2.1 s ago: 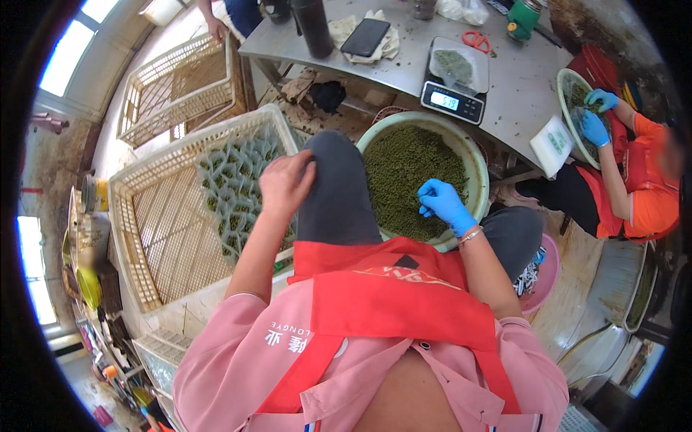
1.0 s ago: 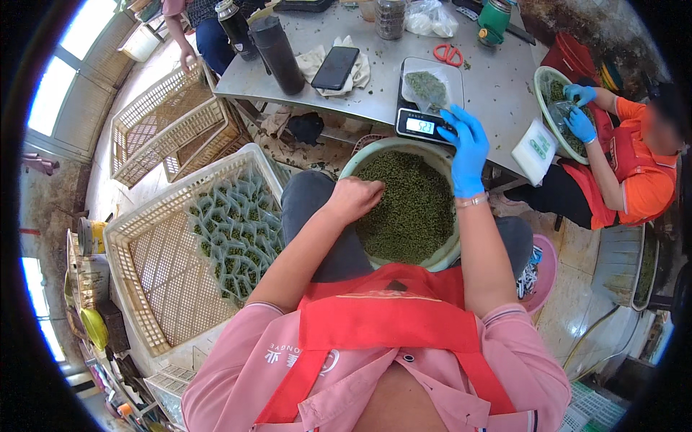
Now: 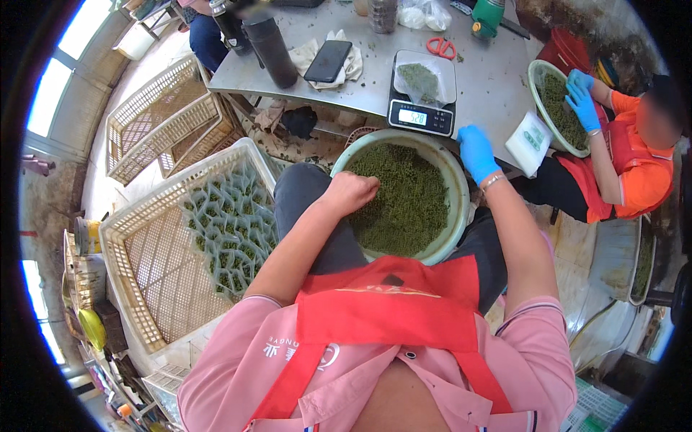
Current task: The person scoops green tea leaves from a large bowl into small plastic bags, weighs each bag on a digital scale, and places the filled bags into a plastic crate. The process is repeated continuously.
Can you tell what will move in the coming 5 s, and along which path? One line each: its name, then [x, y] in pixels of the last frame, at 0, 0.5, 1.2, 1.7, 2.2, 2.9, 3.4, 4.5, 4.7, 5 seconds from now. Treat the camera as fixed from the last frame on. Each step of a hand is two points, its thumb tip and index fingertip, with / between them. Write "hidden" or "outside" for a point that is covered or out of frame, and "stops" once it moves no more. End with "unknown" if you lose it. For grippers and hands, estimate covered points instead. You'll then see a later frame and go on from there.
small plastic bag of green leaves: [418, 81] [418, 79] [366, 112] [359, 109] [305, 127] hidden hidden hidden hidden hidden
small plastic bag of green leaves: hidden hidden hidden hidden hidden [416, 163] [392, 186] [374, 198] [375, 202] [359, 173]
left hand: [374, 191]/[372, 187] [363, 129]/[360, 123] [364, 133]/[358, 106] [366, 118]/[347, 104] [291, 131]/[298, 125] [217, 257]/[220, 262] [296, 215]/[305, 205] [390, 218]/[379, 216] [383, 227]/[384, 216] [358, 179]/[355, 172]
right hand: [460, 141]/[458, 138] [425, 115]/[424, 99] [371, 128]/[365, 116] [444, 117]/[436, 107] [524, 134]/[525, 130] [440, 176]/[433, 164] [420, 195]/[411, 184] [401, 212]/[404, 211] [396, 213]/[402, 212] [409, 192]/[418, 172]

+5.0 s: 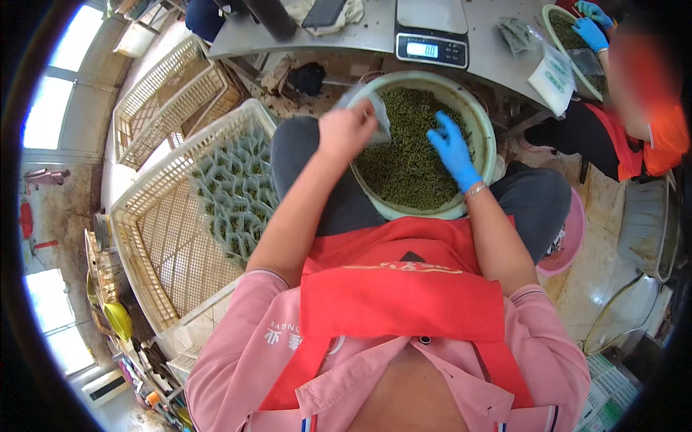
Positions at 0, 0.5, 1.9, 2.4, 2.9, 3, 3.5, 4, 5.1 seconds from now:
small plastic bag of green leaves: [371, 113] [379, 110] [391, 125] [404, 128] [401, 122] [396, 121] [406, 124] [418, 133] [419, 159]
left hand: [371, 120]/[367, 113] [374, 106]/[370, 109] [415, 133]/[410, 126] [410, 133]/[403, 126] [415, 133]/[409, 126] [417, 134]/[411, 127] [401, 119]/[394, 114] [412, 127]/[407, 122] [425, 147]/[424, 139]
right hand: [429, 136]/[437, 115] [408, 140]/[410, 127] [425, 132]/[426, 123] [426, 133]/[427, 125] [430, 134]/[433, 117] [429, 137]/[427, 126] [430, 143]/[432, 131] [453, 140]/[453, 131] [434, 167]/[426, 157]

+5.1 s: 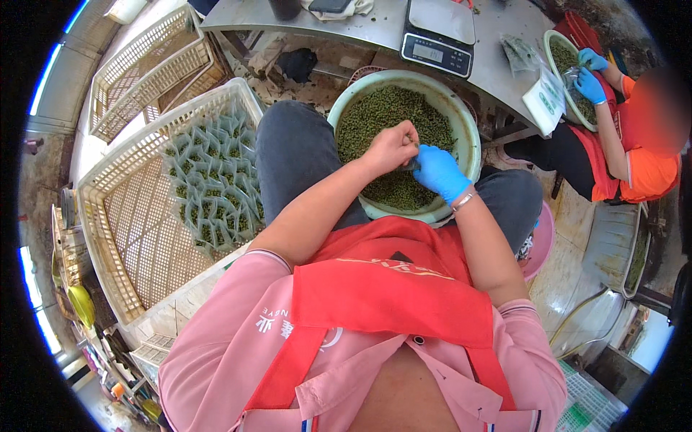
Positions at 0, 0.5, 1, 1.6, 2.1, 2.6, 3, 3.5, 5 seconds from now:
small plastic bag of green leaves: [409, 160] [418, 128] [432, 115] [452, 21] [452, 21] [452, 21] [444, 7] [380, 29] [317, 46]
small plastic bag of green leaves: [520, 55] [520, 55] [520, 55] [520, 55] [520, 55] [520, 55] [520, 55] [520, 55] [442, 19]
left hand: [415, 149]/[414, 141] [407, 150]/[408, 117] [407, 146]/[406, 107] unknown
right hand: [419, 170]/[412, 159] [439, 147]/[436, 128] [435, 121]/[429, 109] [411, 139]/[409, 131] [411, 159]/[411, 161] [453, 76]/[455, 58] [440, 48]/[438, 32] [390, 58]/[385, 49] [465, 43]/[457, 26]

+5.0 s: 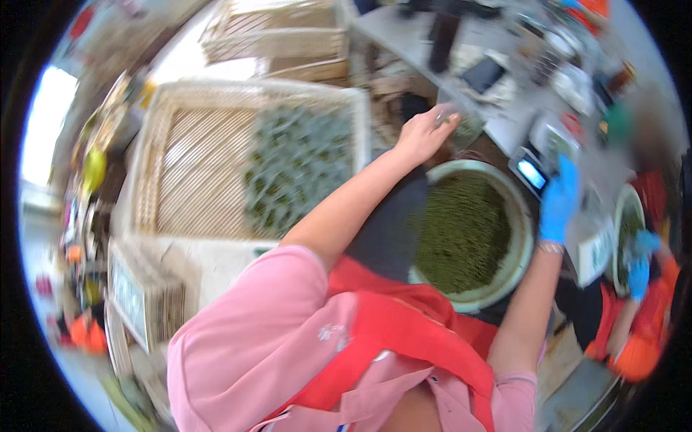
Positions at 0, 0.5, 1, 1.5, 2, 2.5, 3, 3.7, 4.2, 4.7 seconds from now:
small plastic bag of green leaves: [463, 126] [230, 138] hidden hidden hidden hidden hidden hidden hidden hidden
small plastic bag of green leaves: [558, 149] [558, 154] [558, 154] [558, 154] [559, 152] [514, 150] [514, 150] [487, 134] [235, 104] hidden
small plastic bag of green leaves: [593, 206] [593, 206] [593, 206] [593, 206] [593, 206] [593, 206] [593, 206] [590, 170] [564, 158] [564, 158]
left hand: [453, 120]/[446, 110] [238, 139]/[228, 137] [271, 126]/[269, 114] [472, 245]/[478, 233] [491, 156]/[491, 148] [493, 159]/[500, 140] [490, 160]/[502, 134] [483, 130]/[469, 119] [238, 105]/[230, 103] [266, 109]/[251, 100]
right hand: [563, 179]/[565, 161] [498, 223]/[497, 211] [447, 256]/[455, 247] [485, 245]/[488, 241] [543, 178]/[552, 166] [505, 165]/[503, 155] [500, 170]/[501, 154] [592, 186]/[592, 175] [522, 223]/[523, 210] [464, 245]/[476, 235]

